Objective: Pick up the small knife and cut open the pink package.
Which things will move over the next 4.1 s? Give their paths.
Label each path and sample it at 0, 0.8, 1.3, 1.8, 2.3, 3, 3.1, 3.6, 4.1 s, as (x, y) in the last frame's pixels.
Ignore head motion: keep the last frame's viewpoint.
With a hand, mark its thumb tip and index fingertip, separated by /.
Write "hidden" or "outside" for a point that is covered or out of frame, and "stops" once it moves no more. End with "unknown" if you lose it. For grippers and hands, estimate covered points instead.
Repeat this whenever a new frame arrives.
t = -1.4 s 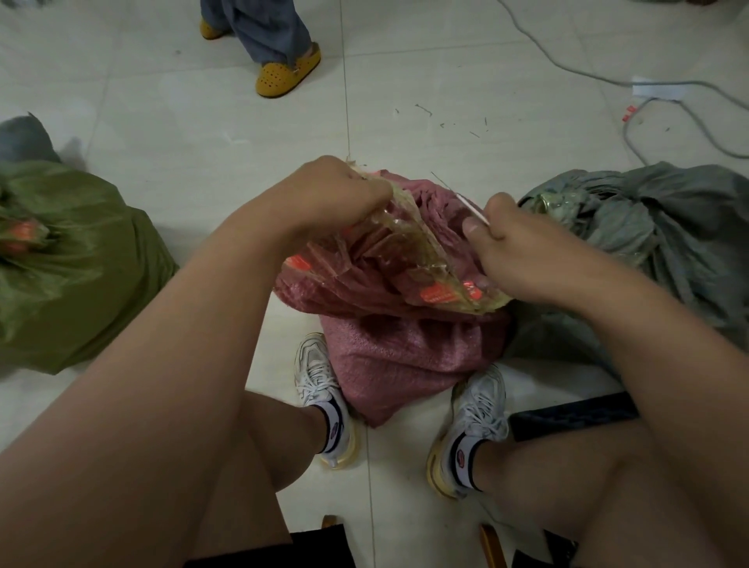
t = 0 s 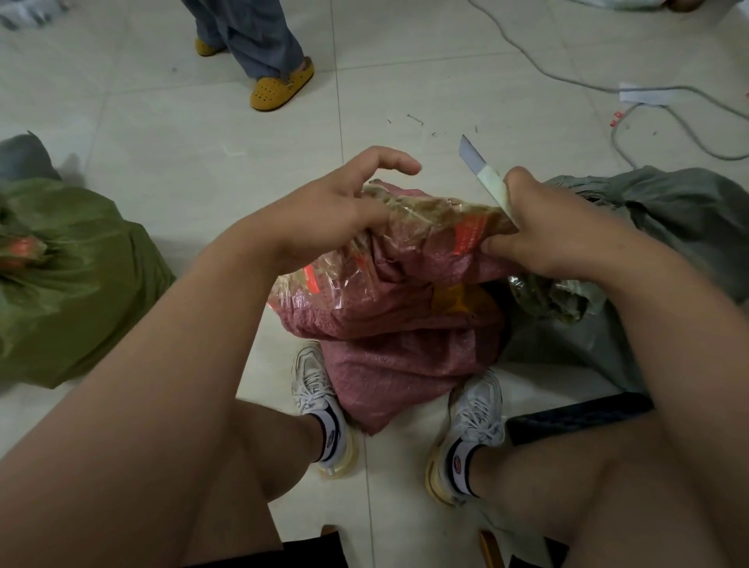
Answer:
small white-handled knife: (489, 179) (455, 220) (447, 217) (437, 228) (427, 231) (430, 239) (422, 242) (420, 239) (417, 246)
left hand: (382, 221)/(421, 184) (386, 248)/(421, 194) (387, 240)/(415, 199) (387, 247)/(411, 198) (386, 250)/(409, 197) (381, 250)/(408, 199) (381, 251)/(408, 201) (377, 249)/(406, 199) (373, 250)/(406, 197)
right hand: (479, 245)/(505, 208) (443, 245)/(448, 237) (455, 223)/(445, 231) (444, 234)/(428, 226) (434, 232)/(412, 220) (433, 238)/(427, 238) (425, 237)/(419, 240) (421, 236)/(409, 233) (416, 240)/(412, 244)

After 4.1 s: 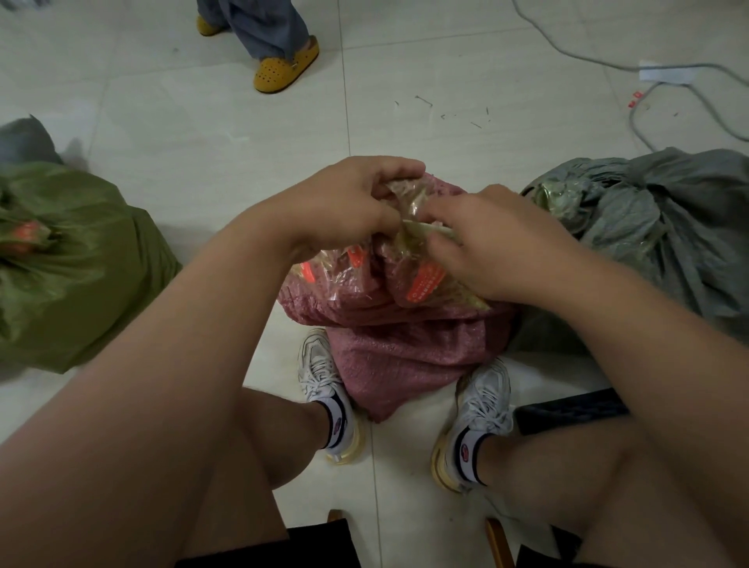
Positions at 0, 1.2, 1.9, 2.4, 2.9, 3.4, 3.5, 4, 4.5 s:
pink woven sack: (400, 301) (396, 294) (383, 285) (394, 292) (404, 293) (411, 293) (410, 294) (407, 297) (404, 296)
small white-handled knife: (431, 228) (470, 206) (485, 123) (477, 126) (491, 160) (465, 216) (457, 209) (434, 216) (429, 221)
left hand: (384, 233)/(418, 177) (361, 198)/(375, 152) (304, 197)/(366, 167) (396, 191)/(408, 160) (397, 220)/(426, 191) (420, 248)/(437, 205) (419, 248)/(436, 213) (419, 252)/(436, 206) (405, 241)/(429, 195)
right hand: (429, 221)/(425, 227) (472, 211)/(470, 213) (483, 143)/(499, 128) (471, 145)/(473, 170) (487, 177)/(508, 194) (467, 215)/(510, 242) (466, 207)/(502, 235) (437, 211)/(458, 218) (431, 215)/(452, 218)

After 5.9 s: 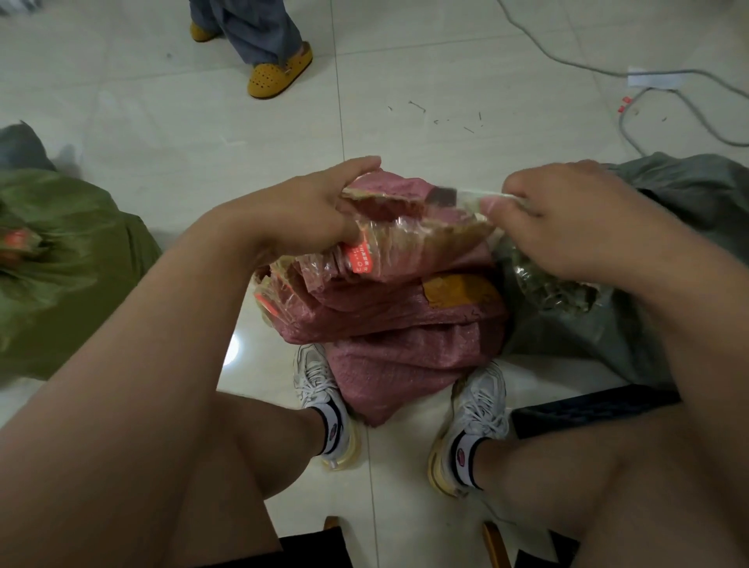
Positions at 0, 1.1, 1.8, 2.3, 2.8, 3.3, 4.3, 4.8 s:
small white-handled knife: (474, 200) (453, 169) (460, 176) (493, 159) (521, 157) (464, 201) (444, 226) (452, 228)
left hand: (355, 238)/(386, 164) (366, 244)/(421, 198) (406, 213)/(420, 205) (420, 209)/(427, 212) (423, 235)/(424, 207) (419, 250)/(423, 215) (410, 255)/(419, 224) (410, 264)/(430, 227)
right hand: (478, 197)/(518, 232) (465, 187)/(450, 194) (475, 190)/(460, 210) (509, 166)/(499, 197) (517, 156)/(513, 164) (462, 199)/(454, 209) (442, 226)/(438, 231) (448, 230)/(437, 231)

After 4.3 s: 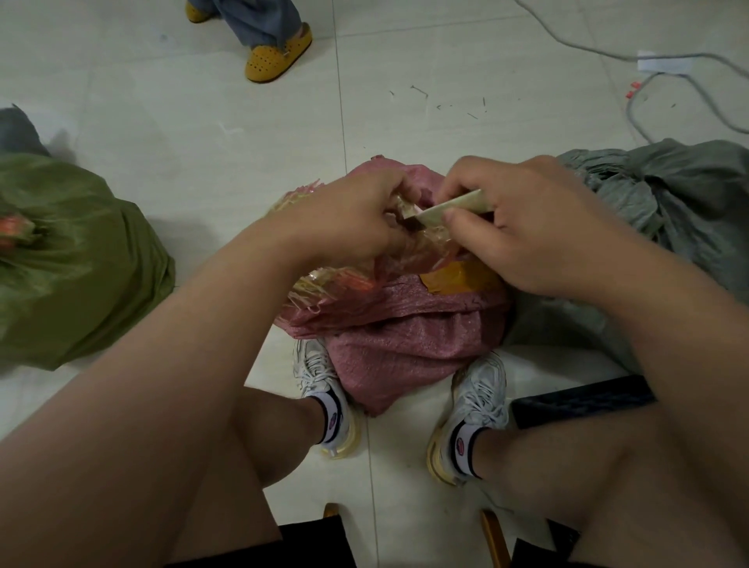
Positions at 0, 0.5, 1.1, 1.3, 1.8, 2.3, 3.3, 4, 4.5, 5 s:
pink woven sack: (398, 290) (394, 292) (395, 292) (398, 293) (396, 293) (396, 293) (399, 290) (393, 283) (403, 272) (416, 251)
small white-handled knife: (448, 211) (456, 213) (456, 220) (444, 225) (449, 223) (455, 226) (479, 169) (505, 85) (578, 30) (568, 55)
left hand: (412, 242)/(422, 209) (412, 251)/(433, 212) (414, 259)/(433, 215) (422, 258)/(437, 218) (407, 258)/(425, 208) (401, 253)/(417, 200) (384, 218)/(371, 221) (372, 248)/(366, 220) (381, 205)/(364, 214) (351, 159)/(382, 125)
right hand: (446, 211)/(442, 216) (452, 216)/(440, 216) (451, 223)/(440, 227) (438, 228)/(427, 232) (443, 224)/(435, 223) (443, 230)/(434, 225) (480, 172)/(482, 187) (515, 102)/(506, 127) (590, 57)/(568, 81) (583, 84)/(559, 97)

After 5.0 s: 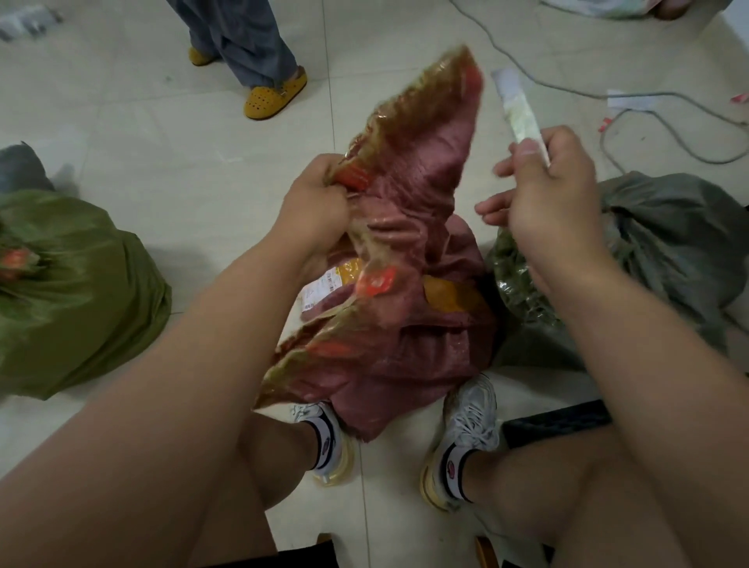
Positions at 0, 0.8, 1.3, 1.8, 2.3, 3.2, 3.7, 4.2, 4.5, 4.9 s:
pink woven sack: (398, 281) (403, 327) (400, 323) (400, 297) (395, 315) (412, 241) (441, 153) (468, 77) (407, 35) outside
small white-handled knife: (521, 115) (501, 178) (473, 186) (556, 124) (451, 169) (500, 162) (550, 131) (588, 41) (577, 1) outside
left hand: (338, 199)/(365, 170) (402, 217)/(379, 152) (395, 177)/(407, 177) (383, 327)/(378, 317) (353, 201)/(372, 180) (430, 192)/(388, 155) (462, 215)/(455, 196) (465, 124)/(458, 123) (415, 60)/(429, 53) outside/(385, 32)
right hand: (535, 138)/(516, 148) (487, 182)/(474, 212) (403, 216)/(444, 222) (513, 149)/(518, 162) (404, 193)/(432, 213) (448, 208)/(470, 191) (497, 169)/(532, 146) (492, 69)/(534, 68) outside/(510, 33) outside

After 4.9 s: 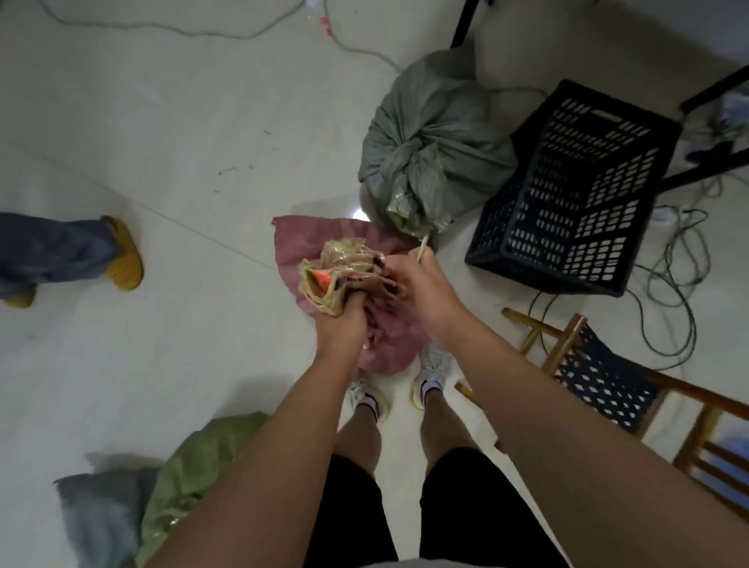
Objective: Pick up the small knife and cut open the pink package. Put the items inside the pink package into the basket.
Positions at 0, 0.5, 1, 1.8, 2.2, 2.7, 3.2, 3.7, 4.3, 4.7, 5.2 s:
pink woven sack: (357, 293) (437, 338) (544, 364) outside outside outside outside outside outside outside (707, 245)
small white-handled knife: (423, 247) (544, 331) (601, 352) outside hidden hidden hidden hidden outside outside outside
left hand: (367, 284)/(350, 279) (380, 285)/(387, 283) (557, 242)/(586, 294) outside outside outside outside outside outside outside outside/(724, 186)
right hand: (383, 256)/(396, 261) (526, 324)/(502, 345) (548, 404)/(550, 308) outside outside outside outside outside outside outside outside

